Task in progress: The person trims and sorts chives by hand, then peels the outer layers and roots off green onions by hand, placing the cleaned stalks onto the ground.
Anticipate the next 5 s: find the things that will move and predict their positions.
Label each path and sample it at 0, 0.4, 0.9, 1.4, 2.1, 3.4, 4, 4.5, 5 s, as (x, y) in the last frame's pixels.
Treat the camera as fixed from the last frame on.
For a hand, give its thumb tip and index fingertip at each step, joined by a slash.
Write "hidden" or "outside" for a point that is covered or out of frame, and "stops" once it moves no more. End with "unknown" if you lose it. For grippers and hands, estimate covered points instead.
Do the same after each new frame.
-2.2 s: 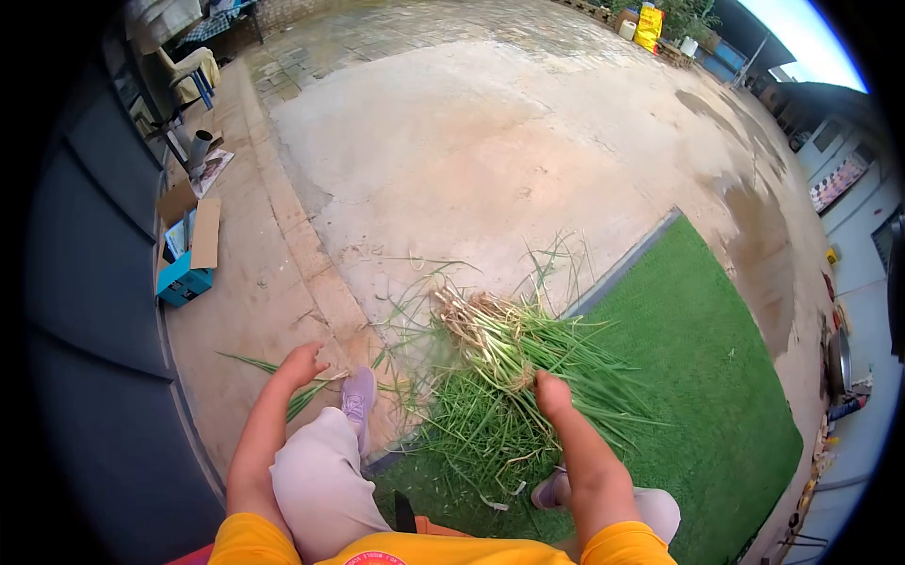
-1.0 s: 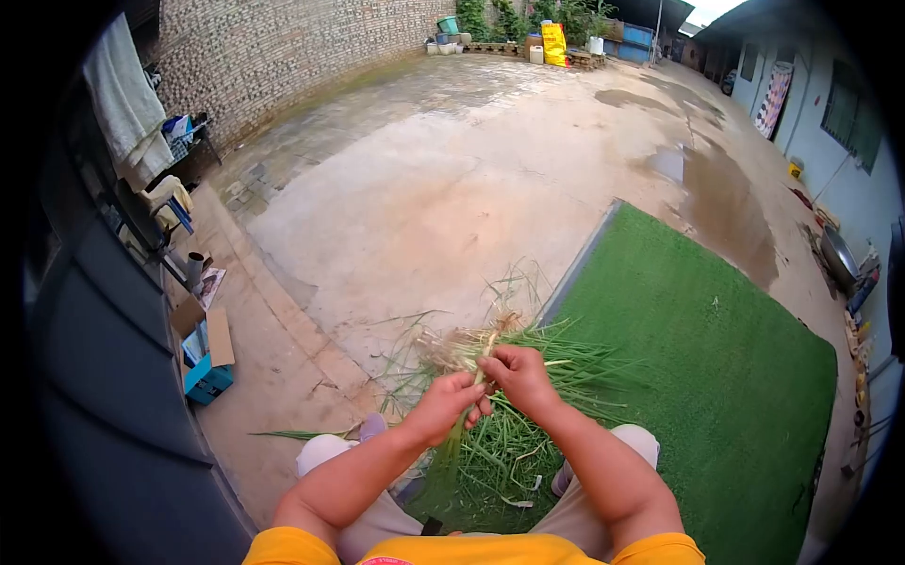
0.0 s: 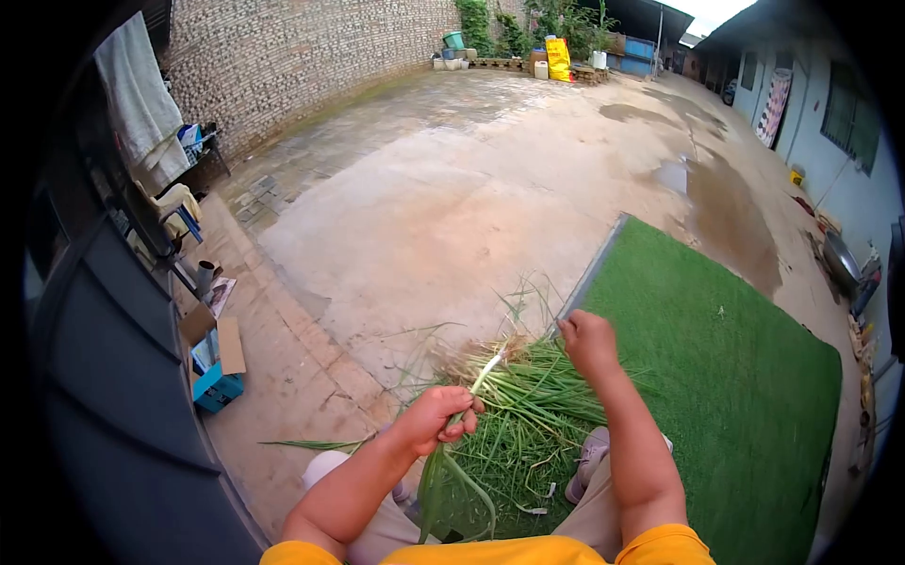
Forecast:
green onion with bushy roots: (458, 412) (456, 406) (484, 404) (470, 390) (459, 387) (398, 389) (381, 395) (389, 392) (352, 389)
left hand: (469, 397)/(479, 407) (468, 396)/(476, 400) (497, 400)/(503, 400) (486, 388)/(489, 373) (479, 382)/(487, 372) (433, 397)/(443, 389) (422, 390)/(425, 388) (435, 397)/(439, 389) (399, 369)/(400, 362)
right hand: (565, 330)/(570, 333) (532, 342)/(534, 341) (530, 347)/(535, 340) (555, 327)/(554, 315) (550, 339)/(549, 335) (489, 396)/(486, 379) (488, 378)/(486, 365) (485, 393)/(485, 386) (526, 378)/(534, 371)

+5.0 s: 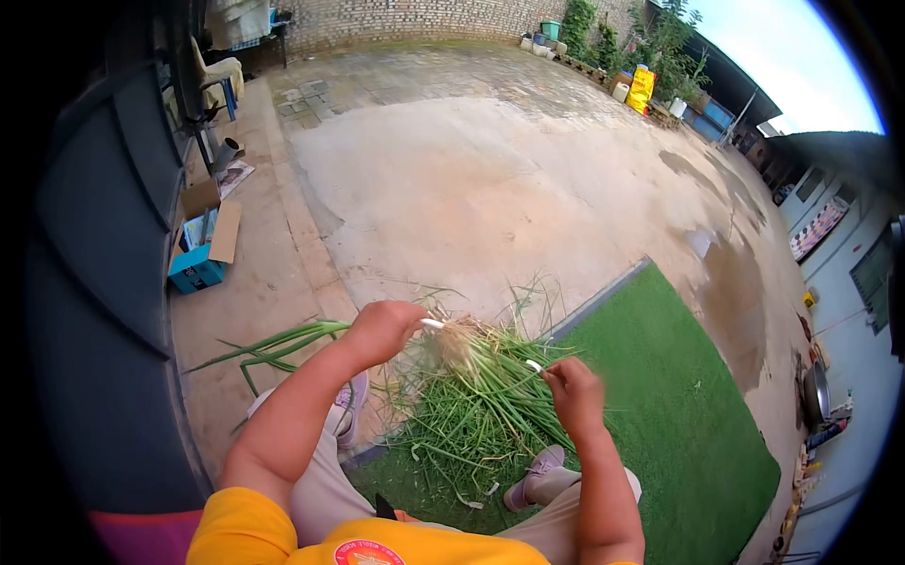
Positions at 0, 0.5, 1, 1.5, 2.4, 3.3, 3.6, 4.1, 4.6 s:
green onion with bushy roots: (361, 328) (283, 301) (235, 304) (305, 364) (284, 389) stops
slender green onion: hidden hidden hidden hidden (542, 335) (541, 376) (598, 376) (613, 366) (536, 352)
left hand: (420, 325)/(423, 318) (224, 225)/(238, 231) (262, 293)/(261, 286) (336, 373)/(335, 359) (356, 317)/(364, 309) (517, 305)/(520, 311) (492, 272)/(494, 276) (545, 357)/(546, 336) (540, 353)/(546, 354)
right hand: (543, 380)/(552, 376) (511, 403)/(514, 381) (489, 392)/(488, 377) (482, 359)/(486, 356) (538, 338)/(534, 327) (535, 365)/(527, 355) (619, 332)/(609, 327) (655, 347)/(648, 340) (614, 336)/(598, 327)

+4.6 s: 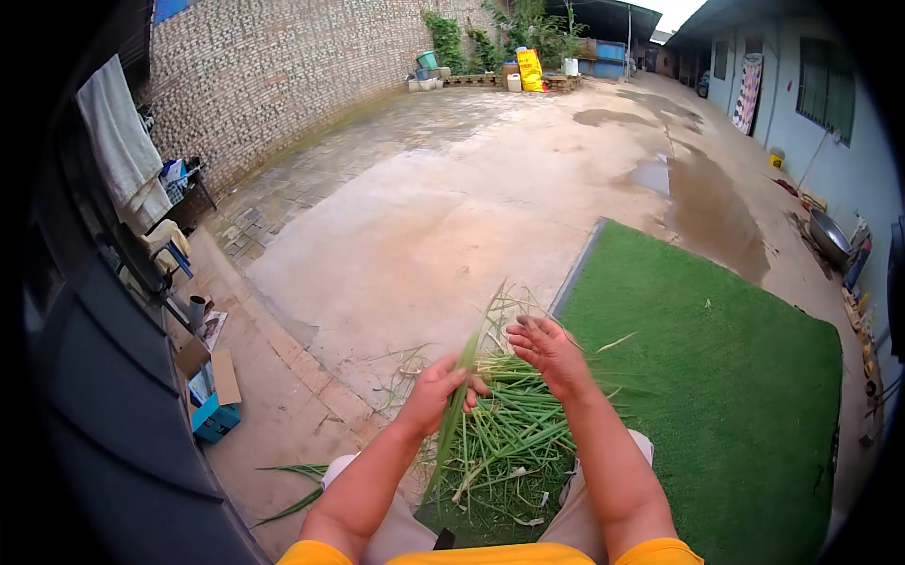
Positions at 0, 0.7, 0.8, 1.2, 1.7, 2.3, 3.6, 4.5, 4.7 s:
slender green onion: (464, 370) (465, 391) (467, 394) (447, 381) (473, 391) (372, 414) (352, 402) (437, 432) (432, 448)
green onion with curved white stem: hidden hidden hidden hidden hidden hidden (478, 374) (457, 403) (461, 416)
left hand: (466, 370)/(476, 368) (461, 393)/(470, 398) (461, 396)/(472, 402) (446, 387)/(453, 389) (474, 389)/(476, 383) (371, 355)/(369, 355) (364, 378)/(370, 374) (454, 414)/(467, 407) (457, 424)/(471, 421)
right hand: (528, 323)/(518, 320) (525, 318)/(509, 326) (537, 310)/(523, 321) (633, 296)/(614, 297) (486, 370)/(492, 381) (534, 367)/(538, 374) (479, 381)/(478, 375) (491, 353)/(493, 351) (457, 375)/(461, 383)

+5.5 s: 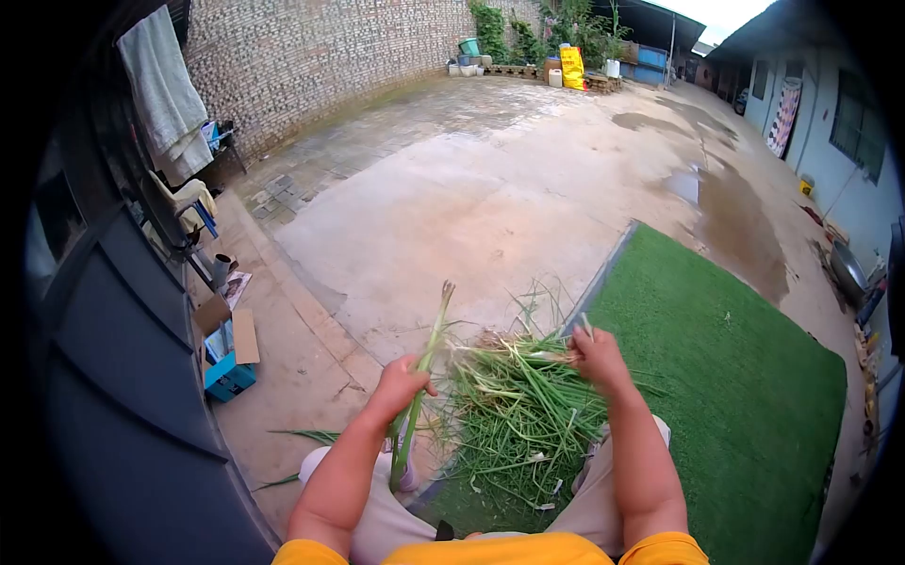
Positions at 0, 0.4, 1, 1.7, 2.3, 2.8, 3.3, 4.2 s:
slender green onion: (403, 403) (431, 426) (406, 394) (378, 352) (283, 361) (334, 447) (329, 439) (329, 439)
green onion with curved white stem: (421, 374) (466, 394) (431, 380) (361, 333) (272, 359) (339, 440) (334, 430) (334, 430)
thick long-leaved green onion: hidden hidden hidden hidden hidden hidden (508, 388) (512, 345)
left hand: (427, 381)/(430, 375) (465, 412)/(471, 404) (435, 393)/(432, 380) (342, 335)/(350, 326) (253, 333)/(251, 328) (334, 409)/(329, 393) (471, 379)/(474, 373) (484, 343)/(481, 338)
right hand: (577, 332)/(573, 344) (495, 377)/(492, 377) (600, 318)/(590, 324) (486, 388)/(485, 358) (482, 402)/(482, 381) (516, 404)/(510, 387) (566, 388)/(565, 369) (532, 361)/(537, 339)

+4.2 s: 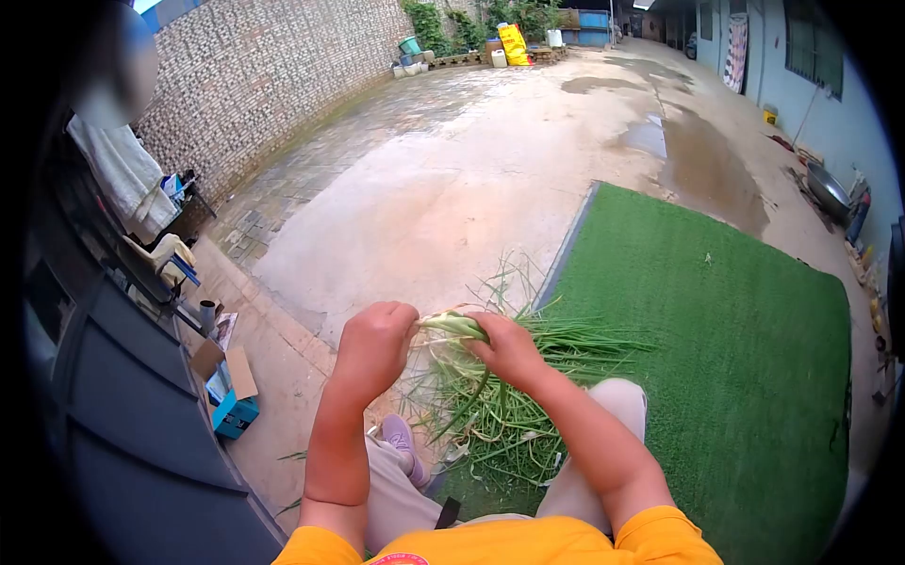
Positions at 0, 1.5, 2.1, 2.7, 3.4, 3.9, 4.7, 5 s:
thick long-leaved green onion: (464, 328) (509, 371) (512, 350) (534, 344) (523, 357) (368, 319) (325, 458) (325, 458)
left hand: (409, 329)/(406, 325) (407, 288)/(417, 306) (478, 333)/(479, 339) (407, 313)/(413, 316) (472, 323)/(483, 321) (262, 318)/(274, 314) (304, 413)/(299, 404) (356, 372)/(354, 361)
right hand: (471, 339)/(471, 317) (488, 350)/(473, 383) (485, 339)/(481, 353) (514, 346)/(521, 356) (498, 362)/(505, 357) (512, 377)/(512, 368) (512, 343)/(511, 340) (534, 326)/(533, 324)

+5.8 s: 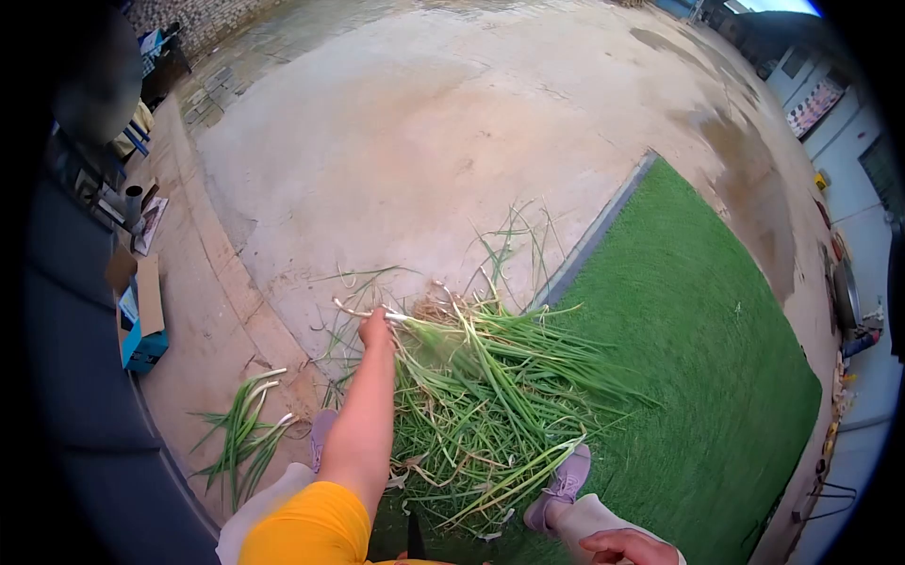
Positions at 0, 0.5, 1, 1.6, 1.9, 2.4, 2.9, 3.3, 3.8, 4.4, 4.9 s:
green onion with long bent stem: (407, 322) hidden outside outside outside outside outside outside outside outside outside
thin green onion with withered leaves: (402, 332) (289, 564) outside (351, 533) (263, 421) (201, 431) outside outside (380, 556) (284, 524) (214, 406)
left hand: (382, 310)/(381, 312) (262, 550)/(245, 531) (381, 561)/(386, 539) (361, 493)/(370, 485) (184, 341)/(193, 341) (130, 355)/(142, 357) outside (450, 560)/(440, 551) (456, 541)/(436, 530) (279, 491)/(288, 485) (159, 341)/(162, 352)
right hand: (600, 555)/(598, 536) outside outside (446, 554)/(457, 548) outside outside outside outside/(431, 545) (452, 562)/(469, 547) outside outside

